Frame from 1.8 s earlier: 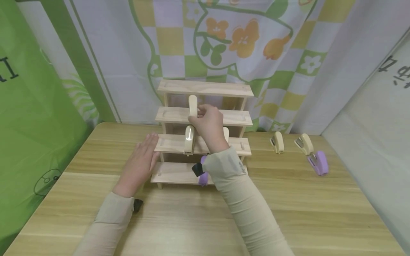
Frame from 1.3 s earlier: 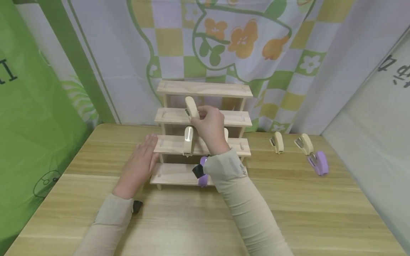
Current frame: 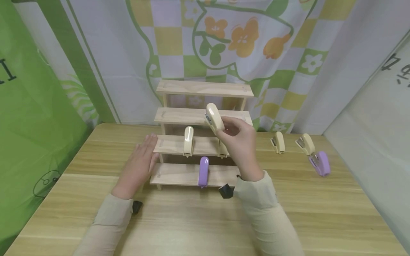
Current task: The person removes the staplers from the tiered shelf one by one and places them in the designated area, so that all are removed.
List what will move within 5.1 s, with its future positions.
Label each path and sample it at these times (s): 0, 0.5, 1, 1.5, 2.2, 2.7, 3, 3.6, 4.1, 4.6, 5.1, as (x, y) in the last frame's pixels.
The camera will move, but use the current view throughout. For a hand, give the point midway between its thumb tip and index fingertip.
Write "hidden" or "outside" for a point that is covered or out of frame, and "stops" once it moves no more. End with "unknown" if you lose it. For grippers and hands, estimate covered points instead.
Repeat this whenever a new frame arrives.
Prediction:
cream stapler: (214, 118) (231, 123) (250, 129) (272, 134) (286, 148) (287, 153) (287, 157) (287, 159) (287, 160) stops
right hand: (222, 125) (239, 131) (258, 135) (279, 141) (292, 153) (293, 158) (294, 162) (293, 163) (293, 165) (296, 161) (280, 153)

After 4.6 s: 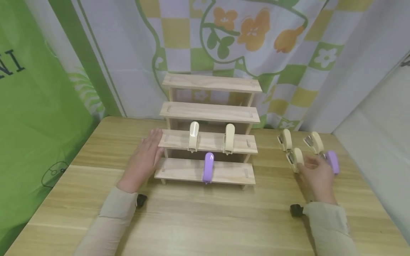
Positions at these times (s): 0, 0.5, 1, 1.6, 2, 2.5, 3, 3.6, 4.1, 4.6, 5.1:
cream stapler: (229, 138) (229, 138) (229, 138) (229, 138) (229, 138) (229, 137) (228, 137) (234, 137) (248, 137) (265, 138) (275, 137)
right hand: (303, 160) (287, 152) (263, 152) (238, 145) (231, 144) (232, 143) (233, 143) (240, 143) (254, 142) (272, 144) (280, 142)

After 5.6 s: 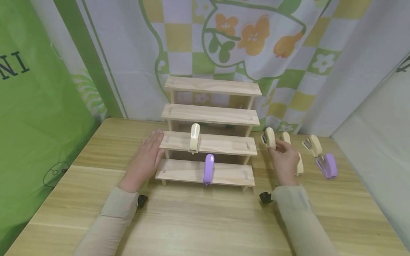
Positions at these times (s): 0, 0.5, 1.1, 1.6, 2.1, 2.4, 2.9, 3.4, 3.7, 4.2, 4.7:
right hand: (273, 143) (269, 142) (266, 143) (266, 144) (270, 141) (270, 136) (258, 132) (234, 136) (220, 138) (203, 141) (197, 142)

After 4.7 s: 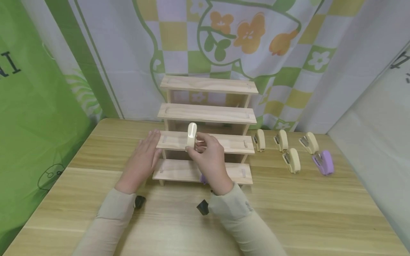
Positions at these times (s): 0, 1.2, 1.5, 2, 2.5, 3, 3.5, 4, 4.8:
cream stapler: (192, 136) (190, 136) (193, 135) (207, 134) (227, 137) (250, 141) (268, 142) (268, 148) (266, 157)
right hand: (194, 141) (194, 141) (196, 141) (211, 140) (232, 142) (254, 145) (270, 145) (271, 150) (269, 158)

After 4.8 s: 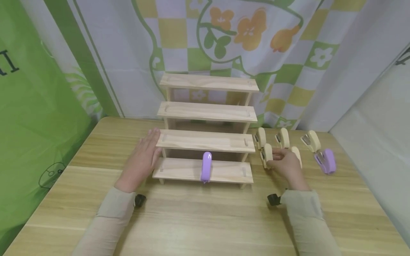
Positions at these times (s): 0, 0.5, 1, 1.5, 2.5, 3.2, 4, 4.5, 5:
purple stapler: (206, 166) (206, 166) (206, 166) (206, 166) (206, 166) (205, 166) (205, 165) (206, 168) (217, 171)
right hand: (271, 156) (271, 159) (272, 152) (263, 145) (216, 166) (208, 165) (208, 168) (211, 170) (222, 172)

